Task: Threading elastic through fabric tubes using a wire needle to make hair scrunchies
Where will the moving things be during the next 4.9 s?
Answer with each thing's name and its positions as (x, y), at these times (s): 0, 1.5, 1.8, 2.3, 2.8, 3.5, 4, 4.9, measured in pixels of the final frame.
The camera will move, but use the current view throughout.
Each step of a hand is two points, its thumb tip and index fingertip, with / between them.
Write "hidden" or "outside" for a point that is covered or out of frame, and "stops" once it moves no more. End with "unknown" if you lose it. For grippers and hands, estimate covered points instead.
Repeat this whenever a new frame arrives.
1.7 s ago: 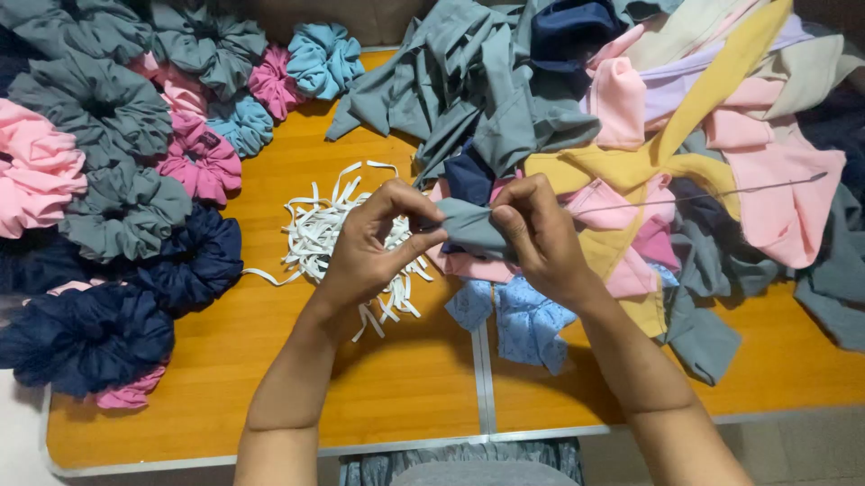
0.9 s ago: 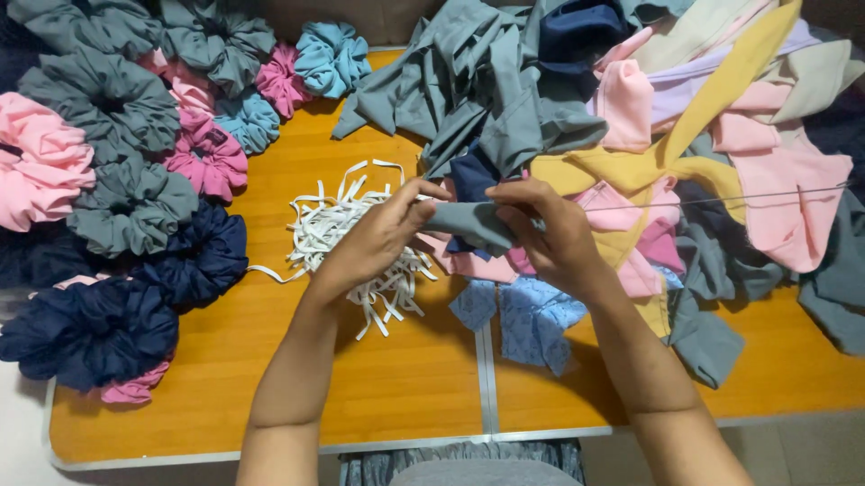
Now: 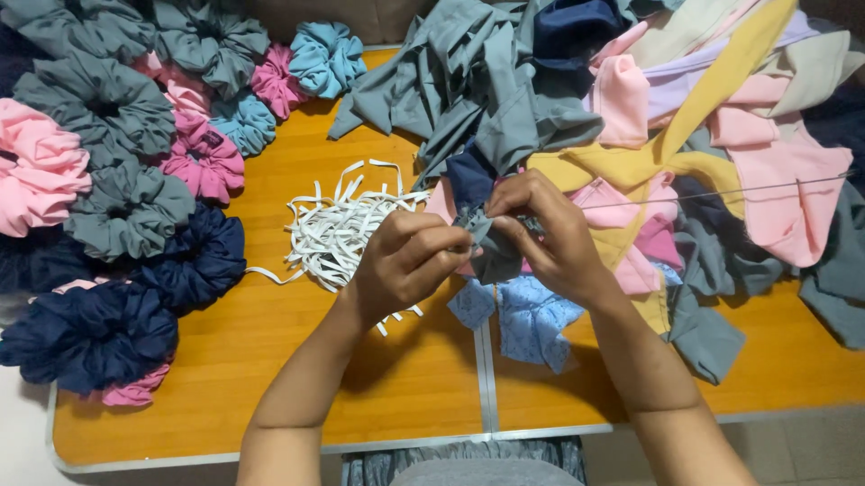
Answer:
grey-green fabric tube: (489, 247) (459, 221) (457, 226) (483, 244) (462, 271) (460, 261) (463, 266) (469, 238)
left hand: (474, 249)/(462, 257) (430, 222)/(409, 213) (425, 220)/(425, 217) (459, 239)/(436, 197) (472, 256)/(456, 224) (443, 220)/(441, 221) (475, 259)/(459, 258) (441, 229)/(436, 243)
right hand: (492, 215)/(489, 210) (488, 209)/(480, 194) (476, 220)/(472, 218) (472, 244)/(463, 199) (483, 237)/(481, 233) (505, 220)/(499, 225) (487, 238)/(480, 217) (481, 242)/(477, 223)

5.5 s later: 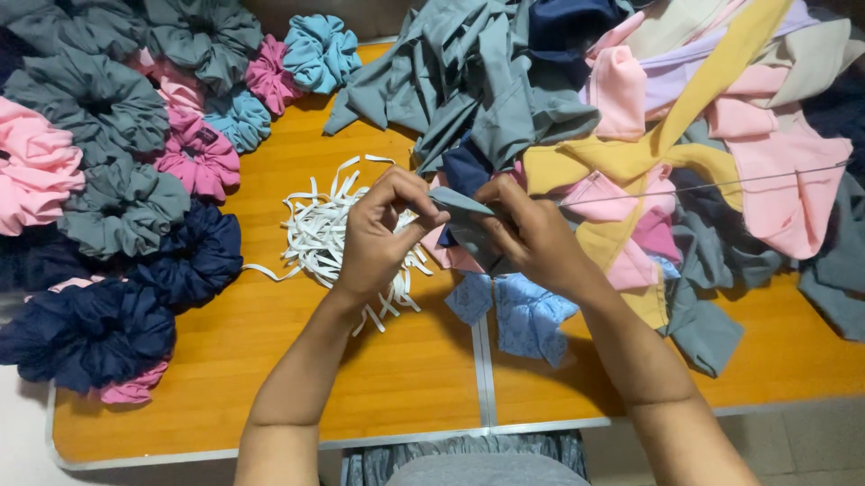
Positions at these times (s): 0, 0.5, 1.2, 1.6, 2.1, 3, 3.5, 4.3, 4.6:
grey-green fabric tube: (468, 221) (453, 203) (453, 211) (438, 192) (415, 192) (451, 191) (427, 225) (466, 186) (479, 205)
long wire needle: (654, 193) (654, 192) (643, 193) (631, 203) (640, 203) (600, 196) stops
left hand: (447, 213)/(432, 213) (462, 215)/(427, 139) (415, 202)/(410, 179) (373, 195)/(375, 192) (385, 151)/(385, 155) (430, 181)/(432, 177) (401, 231)/(401, 180) (437, 215)/(427, 161) (446, 211)/(459, 190)
right hand: (480, 220)/(473, 202) (470, 211)/(457, 191) (511, 223)/(496, 190) (519, 228)/(517, 147) (530, 210)/(502, 203) (533, 166)/(514, 135) (485, 242)/(481, 220) (526, 213)/(520, 198) (518, 231)/(516, 210)

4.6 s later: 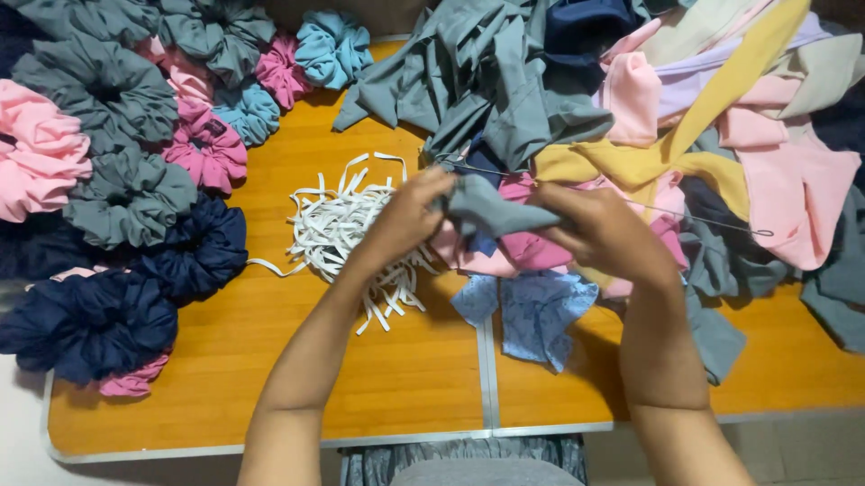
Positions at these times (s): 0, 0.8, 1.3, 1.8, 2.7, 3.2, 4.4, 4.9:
grey-green fabric tube: (487, 207) (490, 210) (401, 131) (483, 228) (368, 167) (357, 103) (421, 156) (416, 160)
left hand: (452, 211)/(466, 191) (483, 263)/(495, 176) (209, 120)/(236, 107) (466, 235)/(481, 207) (262, 138)/(284, 126) (228, 103)/(206, 91) (364, 171)/(400, 147) (355, 164)/(389, 146)
right hand: (527, 234)/(525, 213) (541, 210)/(548, 215) (610, 178)/(630, 171) (511, 267)/(529, 249) (491, 228)/(480, 168) (602, 173)/(596, 162) (544, 176)/(555, 151) (525, 179)/(517, 172)

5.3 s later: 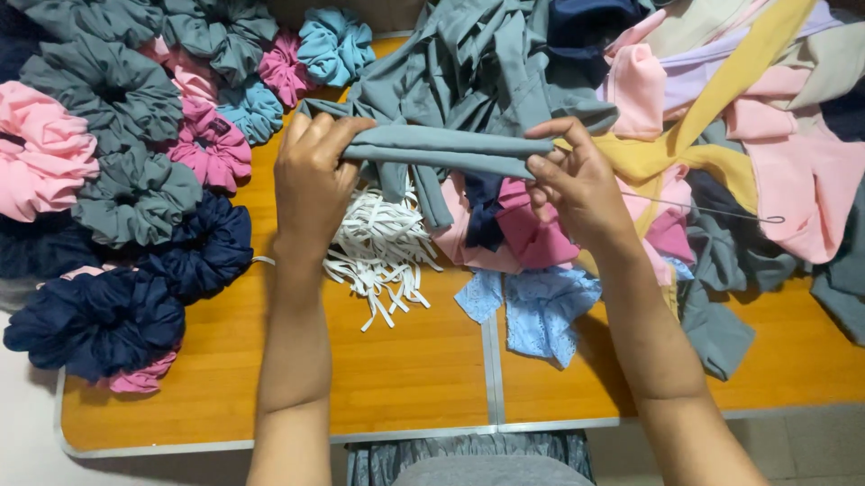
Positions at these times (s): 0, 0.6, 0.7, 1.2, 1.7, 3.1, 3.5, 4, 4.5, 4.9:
grey-green fabric tube: (412, 146) (354, 141) stops
long wire needle: (630, 196) (625, 196) (621, 195) (621, 188) (620, 221) (583, 238) (577, 233) (586, 232) (579, 235) (575, 233)
white elastic strip: hidden hidden hidden (406, 175) (438, 166) (463, 164) (451, 183) (454, 178) (422, 181) (408, 174)
left hand: (350, 144)/(373, 127) (397, 207)/(393, 194) (412, 234)/(403, 219) (412, 186)/(406, 175) (447, 187)/(419, 181) (462, 184)/(437, 172) (452, 194)/(435, 183) (472, 188)/(473, 161) (436, 173)/(440, 184) (420, 159)/(429, 177)
right hand: (533, 161)/(533, 134) (508, 181)/(509, 177) (508, 190)/(507, 181) (527, 166)/(525, 159) (530, 181)/(524, 169) (457, 171)/(469, 172) (464, 156)/(473, 158) (478, 147)/(482, 151) (461, 154)/(468, 160) (453, 153)/(466, 158)

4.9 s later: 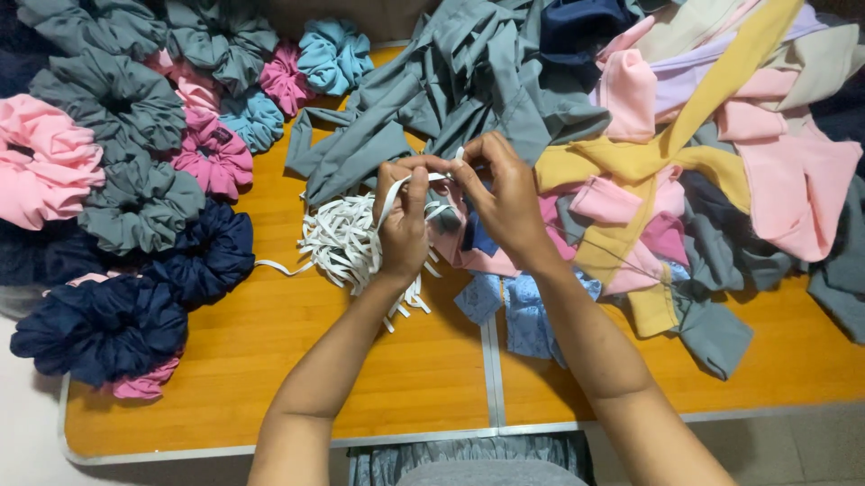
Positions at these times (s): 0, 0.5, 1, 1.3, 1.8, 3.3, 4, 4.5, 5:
long wire needle: (570, 235) (568, 234) (571, 231) (573, 232) (563, 238) (551, 242) stops
white elastic strip: (408, 180) (403, 171) (444, 145) (461, 167) (447, 162) (431, 160) (433, 157) stops
left hand: (420, 165)/(429, 182) (424, 162)/(427, 178) (440, 166)/(444, 161) (452, 178)/(454, 163) (455, 185)/(453, 177) (426, 159)/(421, 161) (434, 165)/(429, 170) (435, 160)/(431, 160) (435, 162)/(431, 163)
right hand: (452, 160)/(465, 164) (460, 157)/(464, 162) (470, 144)/(473, 148) (459, 153)/(471, 160) (445, 161)/(449, 162) (431, 171)/(433, 158) (434, 176)/(440, 155) (445, 168)/(443, 158) (448, 167)/(446, 160)

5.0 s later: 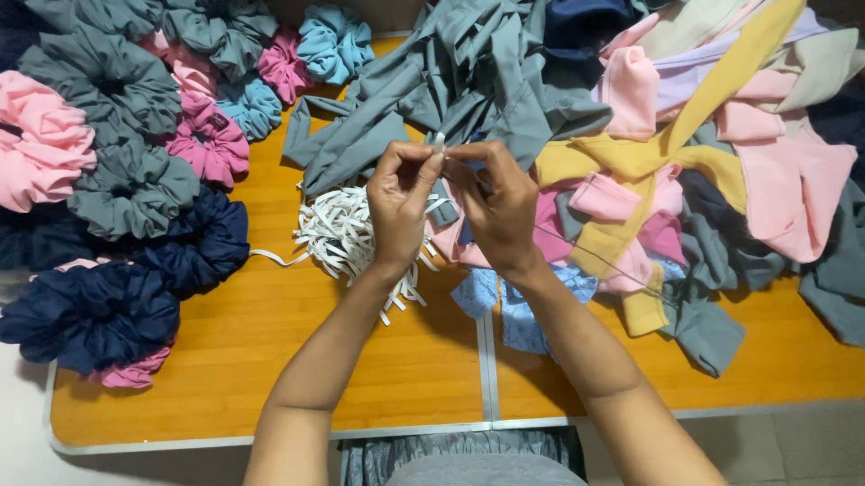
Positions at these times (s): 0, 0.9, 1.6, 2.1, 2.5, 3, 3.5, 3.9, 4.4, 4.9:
long wire needle: (557, 236) (560, 236) (577, 241) (580, 240) (584, 241) (583, 239) (574, 242) (574, 241) (572, 244) (588, 264)
white elastic strip: (439, 144) (448, 161) (458, 163) (459, 158) (458, 162) (459, 157) (449, 167) (442, 167) (451, 171) (488, 176)
left hand: (437, 155)/(433, 156) (449, 169)/(435, 160) (454, 164)/(454, 169) (467, 166)/(460, 165) (462, 169)/(452, 178) (456, 165)/(447, 167) (450, 169)/(448, 156) (435, 156)/(435, 151) (457, 172)/(448, 161) (477, 194)/(467, 198)
right hand: (450, 160)/(449, 153) (463, 158)/(454, 153) (465, 161)/(460, 161) (465, 156)/(460, 154) (467, 161)/(464, 147) (465, 158)/(475, 133) (452, 169)/(457, 146) (451, 165)/(456, 147) (444, 175)/(451, 155) (510, 154)/(543, 131)

